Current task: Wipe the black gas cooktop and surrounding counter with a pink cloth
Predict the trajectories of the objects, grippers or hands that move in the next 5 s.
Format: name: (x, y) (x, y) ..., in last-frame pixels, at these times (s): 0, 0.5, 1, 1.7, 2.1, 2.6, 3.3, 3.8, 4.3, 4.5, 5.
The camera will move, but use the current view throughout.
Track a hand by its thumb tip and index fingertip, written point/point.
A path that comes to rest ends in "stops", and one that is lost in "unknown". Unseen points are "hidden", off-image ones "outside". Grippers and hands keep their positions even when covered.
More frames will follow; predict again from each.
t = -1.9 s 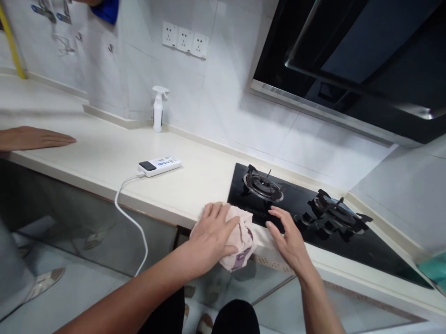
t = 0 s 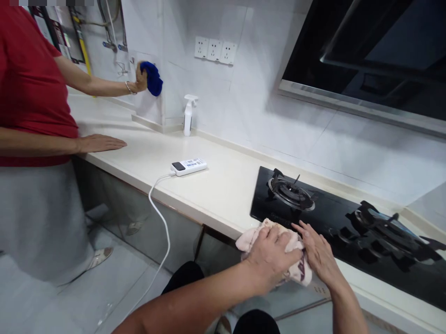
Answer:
pink cloth: (276, 251) (199, 212) (215, 193) (236, 201) (215, 215) (222, 189) (240, 194) (234, 221) (255, 202) (255, 212) (285, 236)
left hand: (293, 268)/(300, 252) (206, 217)/(205, 194) (230, 187)/(228, 183) (254, 201)/(249, 196) (228, 208)/(229, 201) (234, 181)/(229, 177) (258, 188)/(250, 185) (252, 210)/(246, 209) (275, 206)/(268, 195) (278, 219)/(271, 206) (310, 252)/(304, 236)
right hand: (304, 237)/(291, 226) (300, 238)/(291, 226) (296, 240)/(289, 227) (291, 235)/(288, 225) (292, 237)/(288, 226) (290, 238)/(288, 226) (290, 233)/(288, 225) (291, 233)/(288, 224) (295, 233)/(289, 225) (305, 232)/(294, 222) (321, 232)/(306, 224)

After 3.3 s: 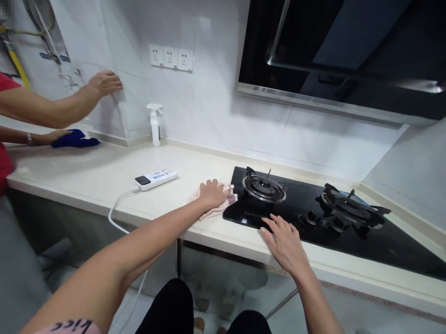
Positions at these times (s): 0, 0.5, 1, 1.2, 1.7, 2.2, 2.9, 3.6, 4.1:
pink cloth: (215, 199) (206, 230) (229, 205) (229, 215) (259, 233) (202, 221) (204, 186) (196, 232) (147, 216)
left hand: (231, 191)/(225, 189) (223, 215)/(219, 215) (247, 206)/(242, 196) (250, 219)/(245, 206) (282, 244)/(276, 229) (216, 218)/(220, 208) (221, 183)/(215, 178) (211, 229)/(214, 220) (161, 209)/(160, 203)
right hand: (263, 230)/(263, 221) (264, 230)/(262, 221) (267, 229)/(263, 221) (275, 226)/(267, 217) (289, 222)/(279, 218) (282, 226)/(275, 219) (270, 227)/(268, 221) (271, 229)/(268, 222) (271, 230)/(268, 222)

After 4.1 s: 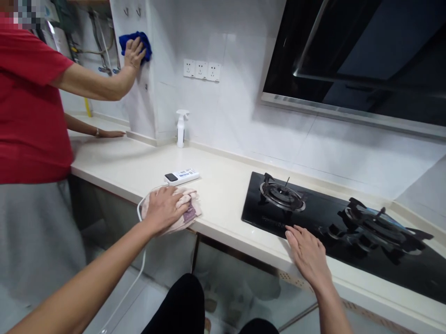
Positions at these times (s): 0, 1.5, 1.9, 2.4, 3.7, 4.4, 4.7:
pink cloth: (174, 208) (160, 210) (161, 210) (251, 245) (256, 238) (404, 305) outside
left hand: (186, 203)/(185, 197) (161, 215)/(169, 198) (168, 218)/(176, 199) (262, 253)/(273, 239) (238, 204)/(235, 202) (242, 213)/(238, 209) (242, 213)/(240, 210)
right hand: (289, 237)/(286, 229) (300, 239)/(291, 229) (302, 237)/(292, 226) (313, 235)/(300, 227) (254, 258)/(252, 236) unknown

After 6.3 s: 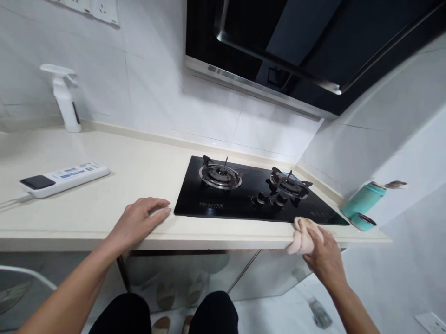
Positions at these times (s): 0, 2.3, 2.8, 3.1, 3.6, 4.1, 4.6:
pink cloth: (304, 238) (288, 231) (286, 210) (286, 200) (274, 194) (263, 189) (252, 185)
right hand: (304, 248)/(304, 229) (291, 224)/(291, 222) unknown

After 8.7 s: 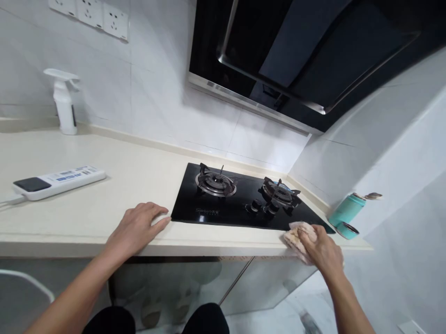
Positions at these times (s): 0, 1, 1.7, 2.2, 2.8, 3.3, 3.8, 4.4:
pink cloth: (301, 240) (178, 233) (300, 247) (294, 225) (276, 242) (242, 217) (226, 228) (181, 234)
left hand: (169, 217)/(168, 214) (163, 208)/(166, 211) (169, 216)/(167, 213) (168, 217)/(167, 214) (169, 218)/(169, 214) (168, 217)/(168, 215) (169, 218)/(169, 215) (160, 215)/(164, 212)
right hand: (301, 228)/(307, 228) (156, 254)/(158, 233) (297, 244)/(298, 243) (288, 212)/(293, 212) (273, 237)/(274, 239) (248, 206)/(250, 206) (228, 217)/(229, 205) (179, 223)/(180, 215)

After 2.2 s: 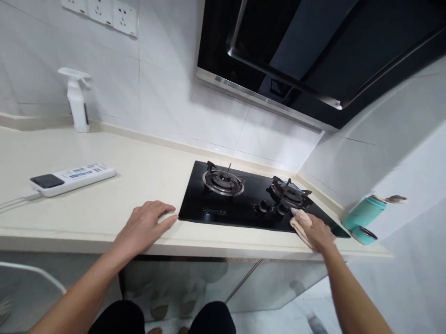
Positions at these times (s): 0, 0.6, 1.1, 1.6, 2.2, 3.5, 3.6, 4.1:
pink cloth: (304, 227) (286, 245) (250, 218) (233, 229) (188, 234) (255, 244) (223, 244) (178, 251)
right hand: (298, 214)/(303, 214) (282, 240)/(283, 242) (256, 206)/(258, 206) (235, 218)/(236, 206) (186, 223)/(187, 215) (253, 232)/(257, 231) (222, 231)/(227, 229) (187, 236)/(192, 236)

